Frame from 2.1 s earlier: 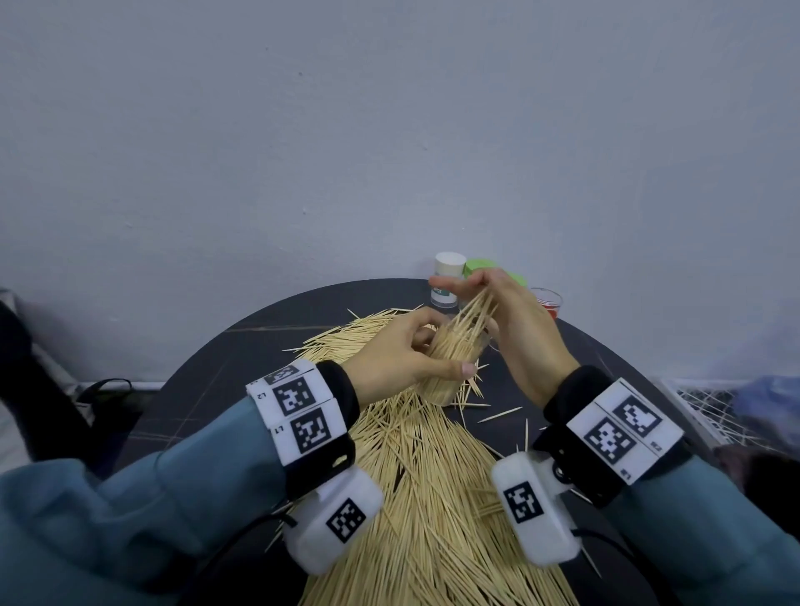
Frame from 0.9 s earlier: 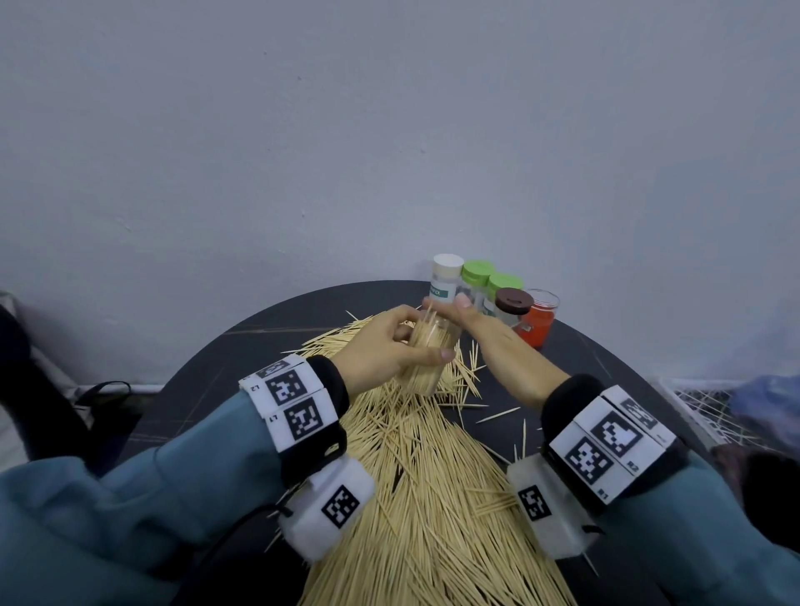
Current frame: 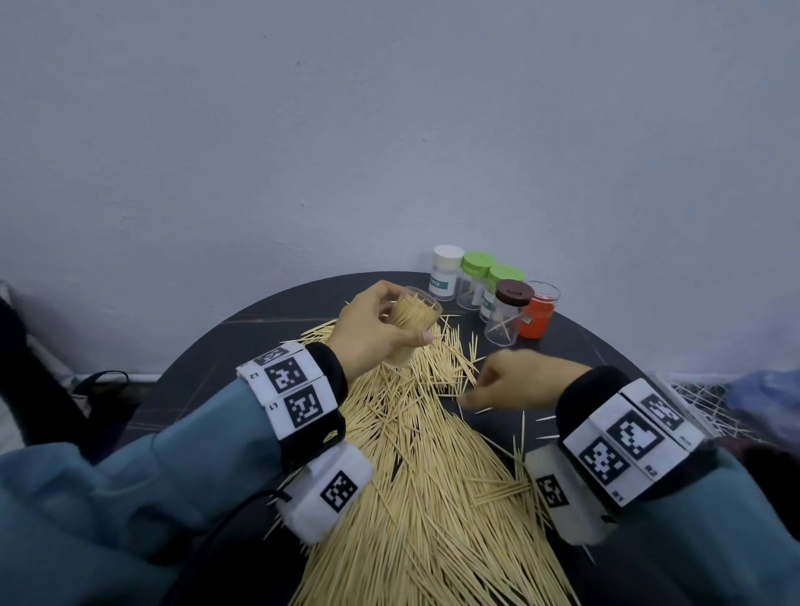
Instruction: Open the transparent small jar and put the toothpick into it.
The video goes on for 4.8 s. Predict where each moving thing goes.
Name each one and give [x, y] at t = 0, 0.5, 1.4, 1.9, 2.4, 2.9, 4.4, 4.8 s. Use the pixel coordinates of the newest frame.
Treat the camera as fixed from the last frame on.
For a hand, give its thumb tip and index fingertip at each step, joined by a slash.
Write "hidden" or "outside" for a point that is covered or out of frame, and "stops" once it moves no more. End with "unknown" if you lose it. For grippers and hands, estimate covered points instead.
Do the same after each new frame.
clear toothpick jar (black-lidded): [410, 322] [419, 329] [420, 332] [420, 339] [441, 371] [435, 365] [441, 360] [433, 351]
bunch of toothpicks: hidden hidden [484, 411] [496, 316] [465, 310] [458, 315] [449, 342] hidden
left hand: [436, 335]/[416, 295] [444, 344]/[424, 300] [444, 347]/[424, 302] [443, 355]/[428, 311] [464, 386]/[456, 342] [460, 367]/[456, 325] [463, 368]/[455, 332] [459, 360]/[445, 320]
right hand: [450, 399]/[475, 391] [454, 466]/[470, 429] [461, 404]/[482, 412] [484, 301]/[483, 297] [458, 291]/[459, 282] [450, 296]/[450, 297] [468, 283]/[434, 283] [450, 313]/[448, 305]

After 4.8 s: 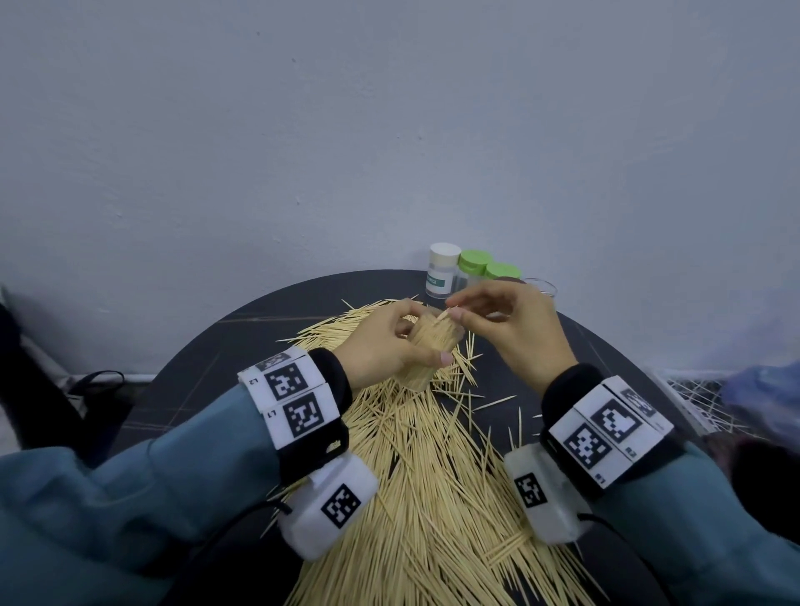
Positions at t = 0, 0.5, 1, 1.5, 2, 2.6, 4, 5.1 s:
clear toothpick jar (black-lidded): [429, 349] [428, 352] [427, 352] [429, 353] [435, 355] [386, 293] [399, 313] [418, 341]
bunch of toothpicks: hidden hidden hidden hidden hidden [453, 355] [467, 342] [444, 291]
left hand: [455, 358]/[441, 317] [455, 364]/[444, 323] [451, 362]/[442, 321] [438, 385]/[443, 327] [437, 390]/[451, 332] [406, 318]/[393, 270] [415, 339]/[408, 289] [441, 338]/[434, 307]
right hand: [446, 310]/[444, 303] [443, 321]/[444, 307] [447, 314]/[441, 308] [441, 326]/[429, 321] [429, 340]/[434, 338] [421, 344]/[458, 347] [459, 323]/[452, 313] [442, 272]/[418, 277]

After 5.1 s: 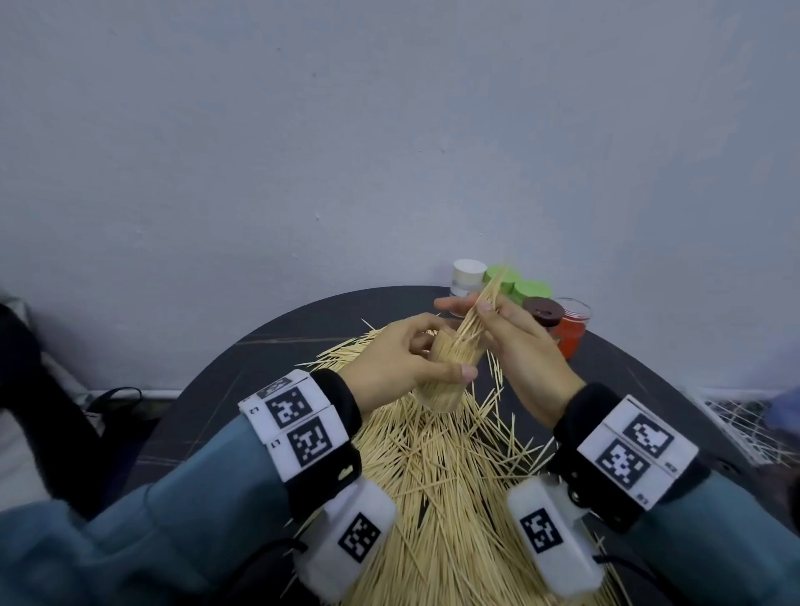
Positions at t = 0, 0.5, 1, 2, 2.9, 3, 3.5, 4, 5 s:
clear toothpick jar (black-lidded): [448, 372] [450, 383] [448, 379] [441, 359] [431, 353] [429, 352] [427, 355] [432, 363] [539, 373]
bunch of toothpicks: [476, 319] [473, 345] [463, 335] [446, 337] hidden hidden hidden hidden hidden
left hand: [474, 370]/[463, 333] [479, 391]/[471, 344] [472, 378]/[469, 347] [463, 347]/[461, 325] [450, 364]/[445, 316] [450, 365]/[448, 315] [450, 373]/[446, 320] [456, 376]/[452, 323] [575, 393]/[568, 335]
right hand: [474, 297]/[448, 304] [482, 294]/[465, 305] [480, 302]/[443, 297] [485, 293]/[443, 280] [480, 298]/[440, 310] [481, 298]/[443, 322] [472, 307]/[446, 341] [463, 312]/[432, 320] [601, 386]/[582, 360]

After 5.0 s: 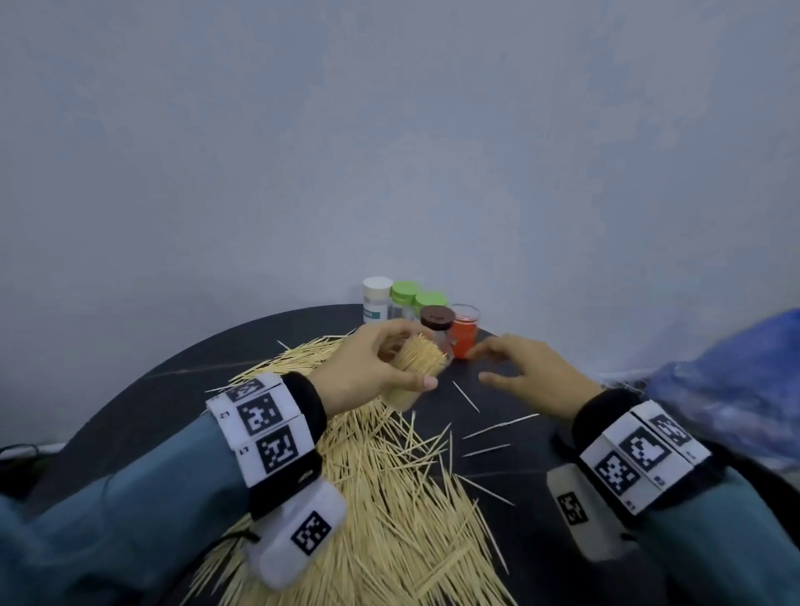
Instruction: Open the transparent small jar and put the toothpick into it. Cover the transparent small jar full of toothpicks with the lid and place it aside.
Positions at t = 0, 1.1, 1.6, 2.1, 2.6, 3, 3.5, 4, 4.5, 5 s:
clear toothpick jar (black-lidded): [415, 369] [429, 360] [352, 361] [364, 358] [325, 345] [225, 340] stops
black jar lid: hidden [489, 337] [378, 336] [388, 338] [344, 331] [233, 310] [225, 310] stops
left hand: [441, 381]/[439, 334] [452, 366]/[448, 327] [378, 360]/[375, 326] [390, 364]/[387, 326] [347, 359]/[332, 322] [244, 332]/[216, 312] [239, 334]/[204, 317] [253, 315]/[224, 280] [403, 317]/[401, 284] [444, 344]/[451, 303]
right hand: [475, 375]/[462, 355] [469, 325]/[463, 311] [362, 330]/[357, 312] [365, 332]/[365, 320] [343, 364]/[354, 347] [336, 433]/[330, 408] [337, 437]/[326, 413] [338, 437]/[328, 414] [414, 410]/[404, 387] [471, 422]/[460, 405]

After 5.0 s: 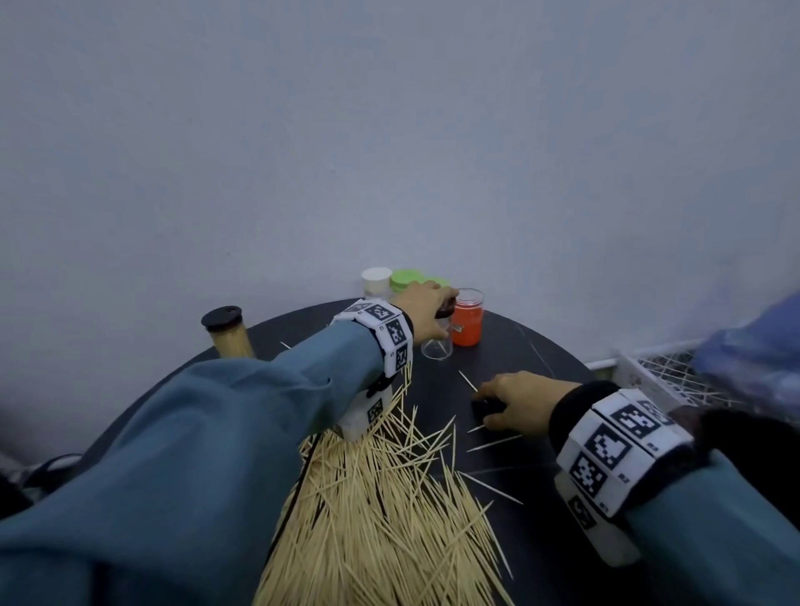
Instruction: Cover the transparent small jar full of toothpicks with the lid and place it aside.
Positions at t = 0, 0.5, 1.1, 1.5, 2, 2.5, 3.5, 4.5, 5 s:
clear small jar (brown-lidded): [438, 340] [438, 344] [381, 325] [334, 350] [329, 348] [331, 364] [331, 359] [312, 349] [243, 342]
brown jar lid: [445, 306] [440, 310] [398, 303] [363, 336] [355, 335] [359, 353] [473, 357] [486, 391] [486, 391]
left hand: [448, 332]/[453, 288] [446, 333]/[450, 300] [406, 332]/[395, 263] [365, 369]/[359, 309] [368, 366]/[350, 319] [365, 382]/[355, 333] [358, 377]/[348, 330] [340, 369]/[331, 316] [276, 349]/[261, 298]
right hand: [477, 415]/[467, 395] [475, 417]/[466, 396] [430, 341]/[427, 333] [340, 343]/[352, 318] [335, 329]/[342, 315] [342, 349]/[339, 333] [487, 379]/[454, 356] outside/[272, 555] outside

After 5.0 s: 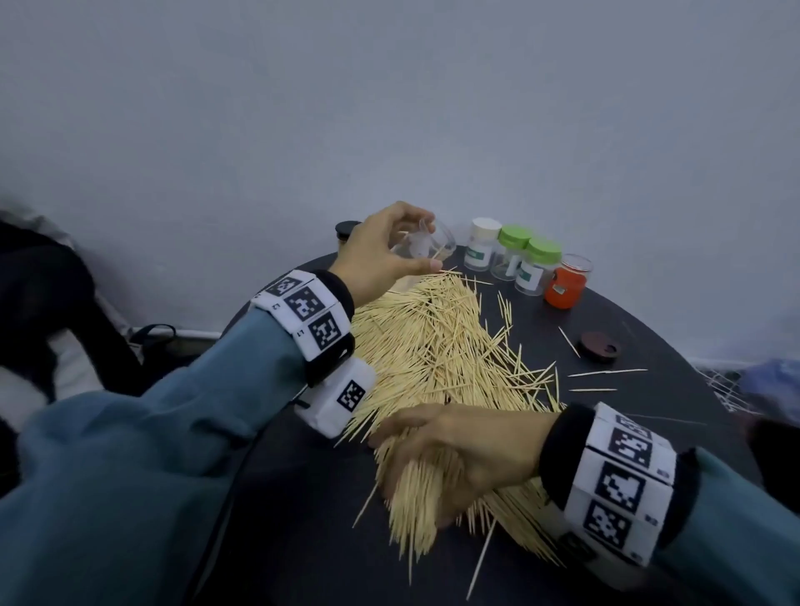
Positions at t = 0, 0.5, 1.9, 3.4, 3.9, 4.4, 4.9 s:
clear small jar (brown-lidded): [424, 247] [391, 239] [444, 248] [427, 234] [426, 231] [440, 261] [446, 299]
bunch of toothpicks: [416, 497] [438, 422] [474, 436] [441, 361] [473, 314] [510, 265] [480, 263]
left hand: [443, 262]/[432, 215] [410, 257]/[401, 213] [462, 268]/[453, 221] [445, 252]/[433, 207] [444, 246]/[434, 202] [454, 276]/[448, 236] [469, 306]/[466, 269]
right hand: [428, 517]/[374, 483] [439, 420]/[419, 405] [477, 441]/[448, 422] [439, 357]/[421, 343] [448, 313]/[452, 303] [500, 262]/[492, 257] [471, 261]/[469, 261]

